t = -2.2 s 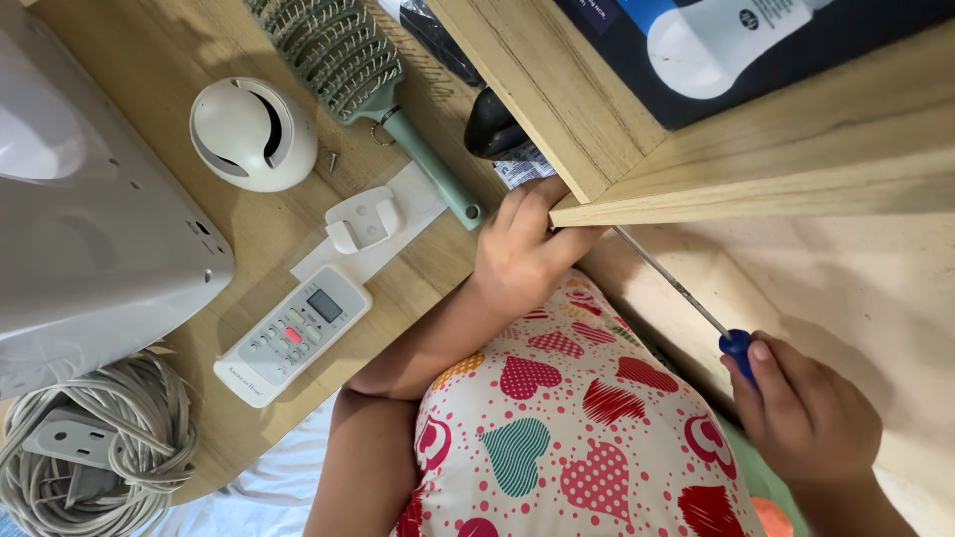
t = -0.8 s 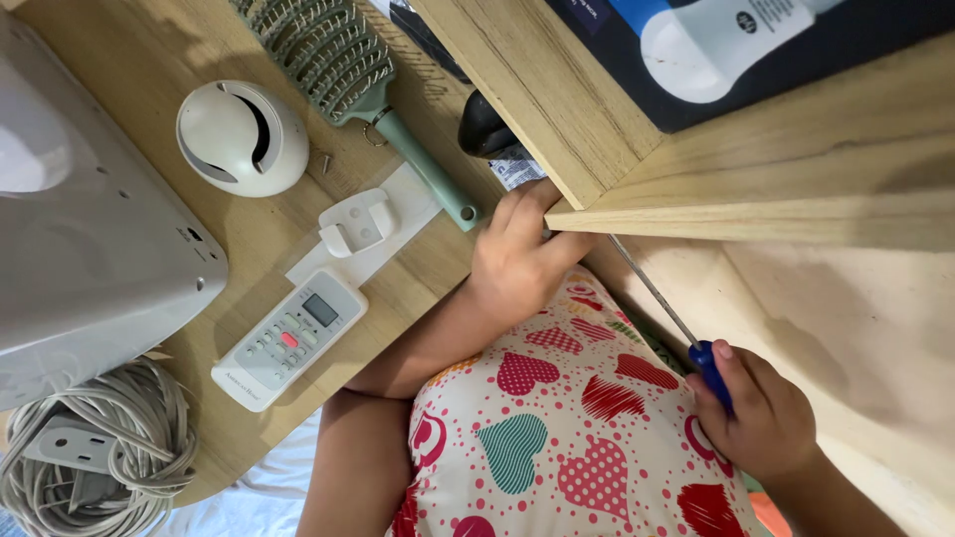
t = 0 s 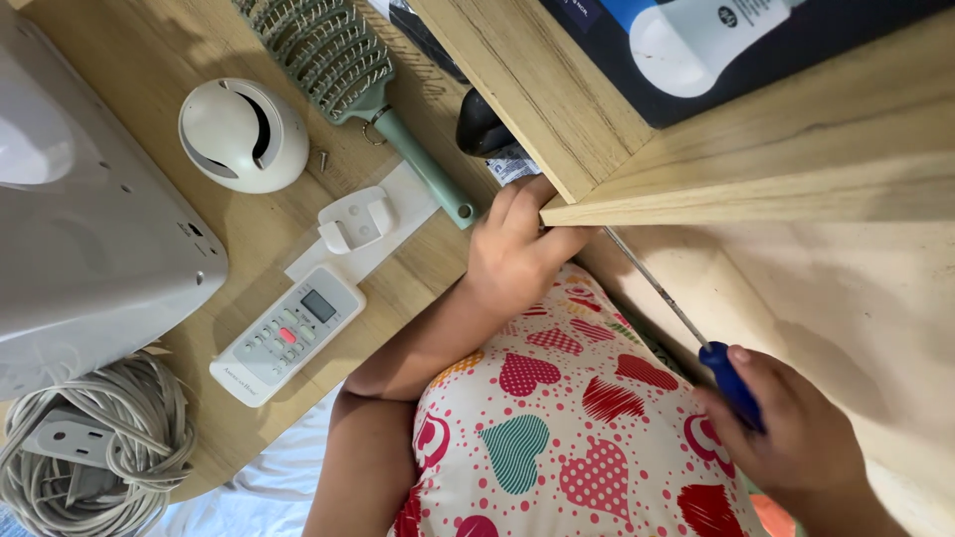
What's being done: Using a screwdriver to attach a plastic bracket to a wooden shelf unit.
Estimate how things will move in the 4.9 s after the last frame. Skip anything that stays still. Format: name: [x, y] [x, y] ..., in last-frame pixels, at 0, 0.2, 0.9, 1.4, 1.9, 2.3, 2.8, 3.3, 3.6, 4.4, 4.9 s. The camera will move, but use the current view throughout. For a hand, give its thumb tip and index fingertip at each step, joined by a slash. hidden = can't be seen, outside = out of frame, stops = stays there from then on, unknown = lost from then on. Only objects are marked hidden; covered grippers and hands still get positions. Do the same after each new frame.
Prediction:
blue-handled screwdriver: [692, 330] [686, 324] [688, 323] [684, 324] [689, 333] [694, 330] [692, 320] [693, 327] [687, 328] [695, 318] [740, 294]
left hand: [569, 231]/[594, 213] [568, 230]/[597, 212] [569, 230]/[596, 212] [573, 230]/[601, 211] [572, 233]/[594, 216] [574, 230]/[597, 210] [574, 227]/[600, 209] [578, 223]/[598, 204] [574, 221]/[593, 204] [582, 213]/[535, 209] [593, 208]/[533, 192]
right hand: [710, 391]/[735, 342] [701, 373]/[730, 338] [762, 365]/[694, 343] [694, 366]/[723, 344] [748, 385]/[698, 344] [708, 371]/[729, 351] [753, 376]/[709, 337] [708, 371]/[733, 356] [716, 385]/[727, 346] [750, 376]/[716, 338] [757, 364]/[745, 317]

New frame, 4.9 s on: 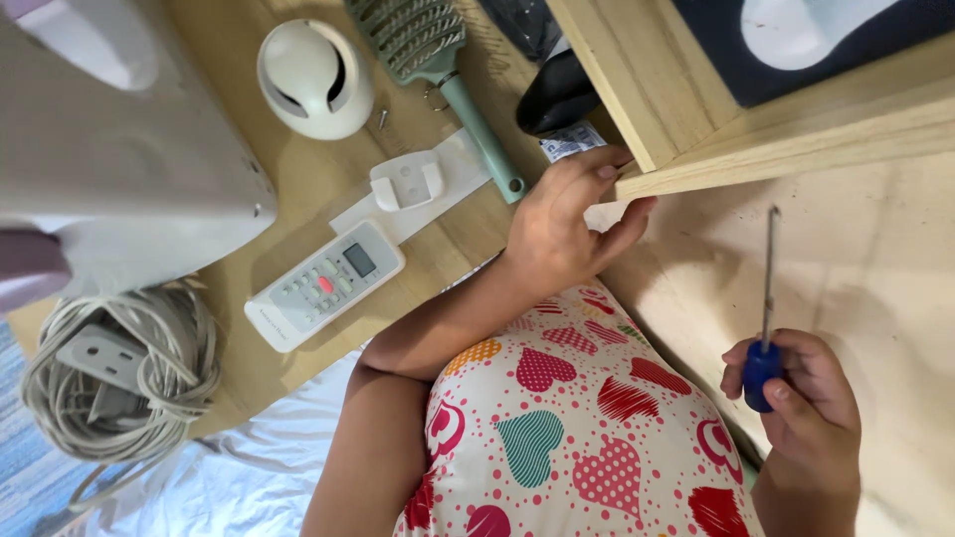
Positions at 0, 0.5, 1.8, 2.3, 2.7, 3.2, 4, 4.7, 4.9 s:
blue-handled screwdriver: [767, 316] [755, 296] [784, 172] [760, 159] [692, 301] [685, 298] [690, 304] [706, 324] [692, 329]
white plastic bracket: [406, 182] [406, 182] [597, 259] [553, 263] [568, 316] [607, 280] [612, 271] stops
left hand: [648, 201]/[606, 168] [434, 222]/[375, 159] [587, 288]/[576, 251] [545, 303]/[536, 271] [571, 313]/[580, 279] [636, 231]/[653, 234] [634, 223]/[654, 219] stops
right hand: [776, 385]/[768, 340] [729, 333]/[730, 299] [670, 220]/[678, 190] [684, 227]/[665, 190] [717, 341]/[696, 310] [712, 339]/[687, 309] [723, 347]/[695, 317] [724, 381]/[752, 324] [753, 393]/[717, 359]

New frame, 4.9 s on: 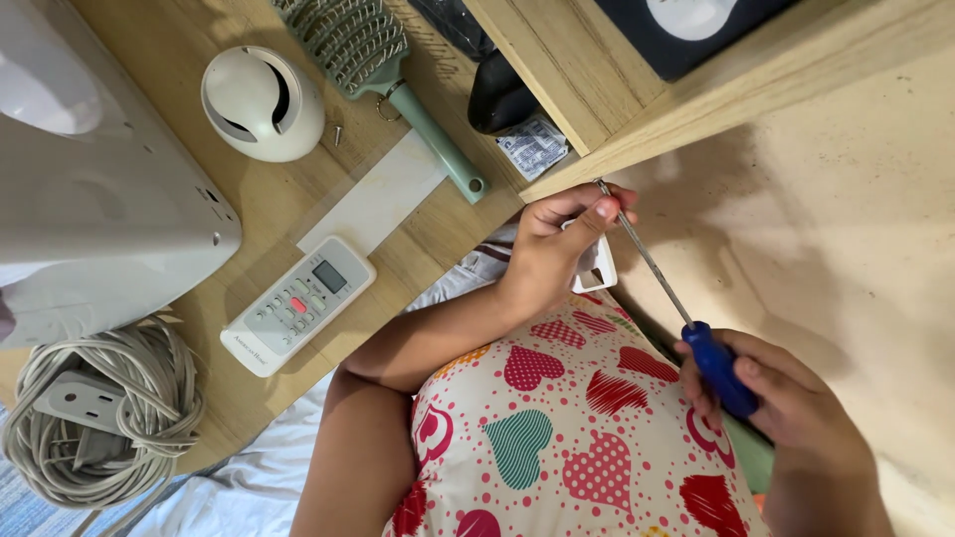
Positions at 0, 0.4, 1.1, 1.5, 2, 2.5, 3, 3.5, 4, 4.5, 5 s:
blue-handled screwdriver: [679, 306] [696, 295] [671, 292] [797, 276] [703, 190] [776, 197] [690, 290] [705, 220] [711, 335] [710, 326] [680, 323]
white plastic bracket: [594, 260] [595, 258] [596, 252] [622, 294] [619, 293] [614, 291] [634, 272] [636, 278] [629, 266] [625, 253] [617, 228]
small metal screw: [601, 185] [604, 185] [612, 186] [657, 232] [677, 321] [701, 299] [677, 285] hidden hidden hidden hidden
left hand: [605, 208]/[623, 205] [604, 199]/[620, 189] [593, 187]/[616, 183] [635, 238]/[657, 228] [636, 302]/[673, 275] [603, 308]/[646, 231] [626, 286]/[650, 237] [637, 286]/[650, 249] [626, 260]/[621, 235] [618, 248]/[623, 233] [616, 236]/[615, 222]
right hand: [747, 362]/[708, 333] [758, 350]/[759, 305] [702, 346]/[693, 319] [742, 321]/[739, 319] [652, 289]/[636, 286] [685, 280]/[667, 267] [651, 280]/[665, 264] [654, 274]/[683, 263] [741, 372]/[745, 342] [732, 360]/[736, 331] [713, 360]/[695, 328]

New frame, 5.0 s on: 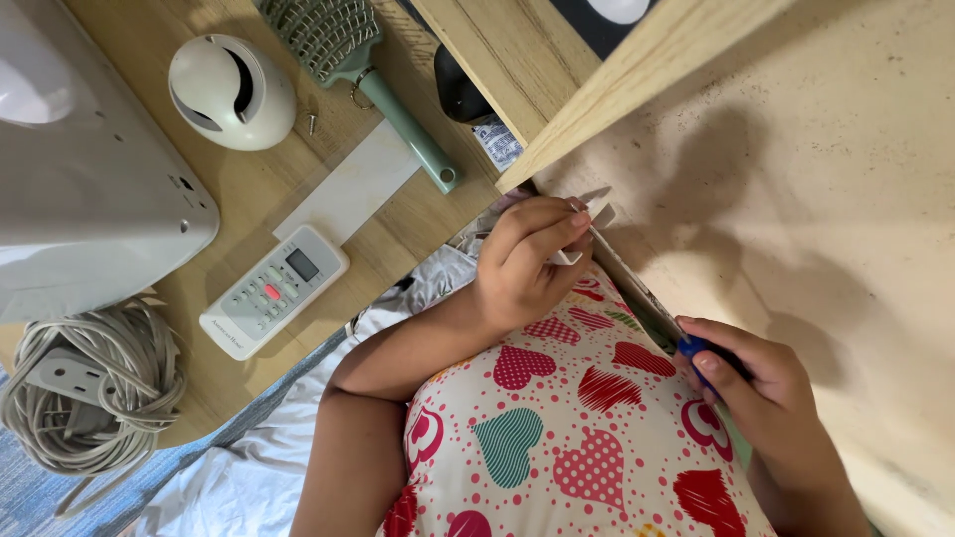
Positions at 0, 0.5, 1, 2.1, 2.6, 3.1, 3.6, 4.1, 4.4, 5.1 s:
blue-handled screwdriver: [668, 322] [666, 279] [663, 278] [681, 285] [681, 311] [679, 309] [681, 294] [686, 306] [665, 299] [681, 300]
white plastic bracket: [586, 224] [580, 186] [550, 199] [540, 198] [543, 199] [556, 194] stops
left hand: [590, 232]/[579, 217] [576, 224]/[556, 187] [565, 214]/[548, 186] [568, 190]/[531, 140] [567, 191]/[532, 141] [591, 222]/[601, 210] [586, 216]/[601, 201] [588, 228]/[604, 203] stops
right hand: [700, 360]/[684, 327] [684, 315]/[690, 285] [681, 319]/[685, 285] [706, 322]/[722, 305] [725, 353]/[709, 315] [736, 338]/[682, 331] [714, 349]/[728, 326] [734, 373]/[716, 336] [715, 363]/[711, 329] [740, 366]/[725, 325]

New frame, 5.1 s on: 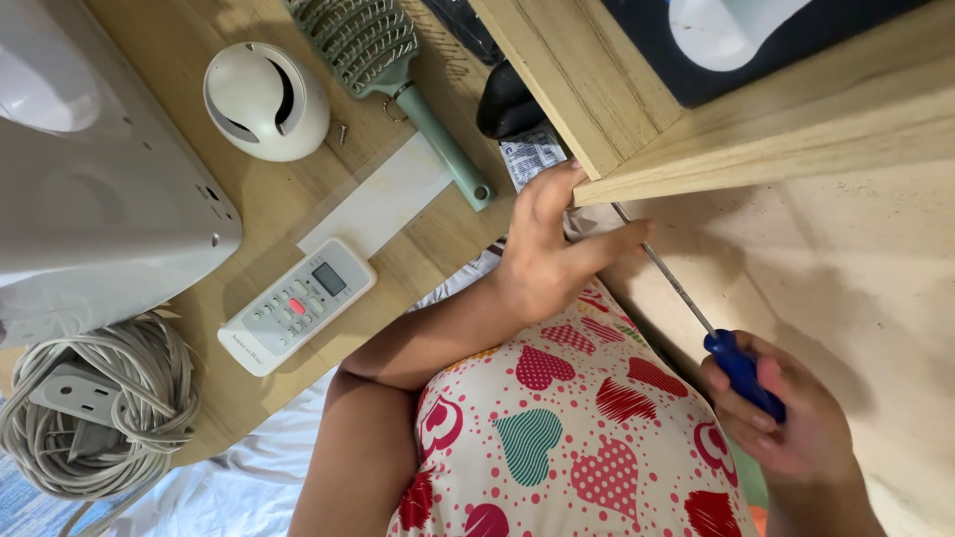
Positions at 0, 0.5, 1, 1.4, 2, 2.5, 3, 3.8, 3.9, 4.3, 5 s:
blue-handled screwdriver: [701, 319] [701, 319] [698, 324] [699, 316] [698, 318] [696, 318] [690, 319] [679, 304] [678, 304] [676, 305] [688, 316]
left hand: [623, 247]/[642, 228] [619, 245]/[639, 223] [618, 245]/[637, 222] [620, 239]/[632, 218] [621, 246]/[638, 221] [621, 248]/[642, 225] [602, 238]/[631, 221] stops
right hand: [763, 389]/[743, 345] [716, 372]/[754, 353] [770, 371]/[707, 363] [716, 375]/[748, 347] [744, 386]/[726, 345] [714, 375]/[750, 336] [706, 381]/[746, 353] [694, 377]/[733, 328] [699, 371]/[727, 322] [730, 378]/[701, 328] [708, 378]/[735, 341]

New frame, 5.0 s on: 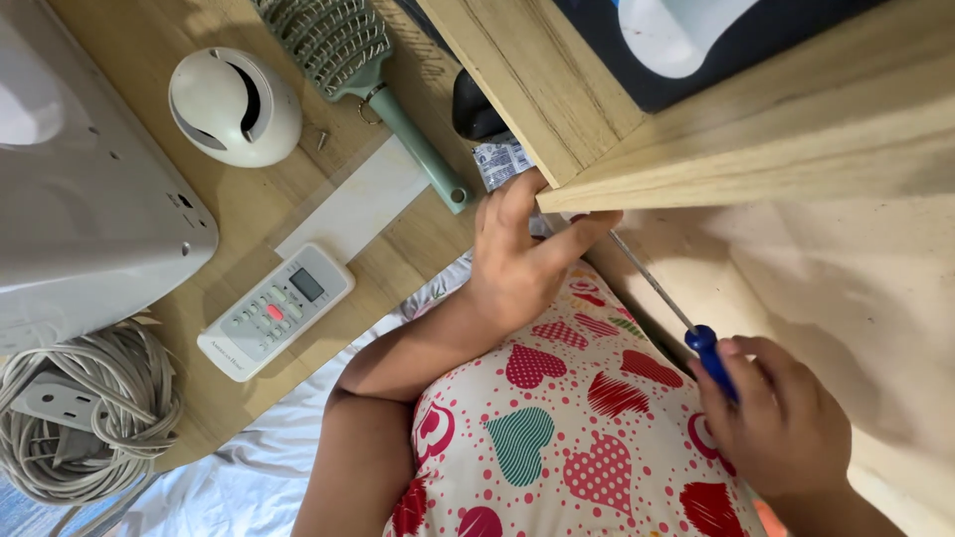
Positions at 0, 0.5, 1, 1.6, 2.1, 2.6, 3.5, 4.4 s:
left hand: [581, 234]/[609, 214] [577, 236]/[610, 213] [578, 238]/[610, 213] [581, 237]/[609, 215] [576, 245]/[603, 220] [577, 240]/[604, 217] [582, 248]/[567, 217] [588, 244]/[534, 182]
right hand: [699, 375]/[725, 337] [714, 388]/[723, 336] [691, 387]/[719, 343] [706, 384]/[743, 344] [708, 392]/[723, 348] [727, 393]/[717, 340] [692, 372]/[725, 335] [690, 364]/[730, 338]

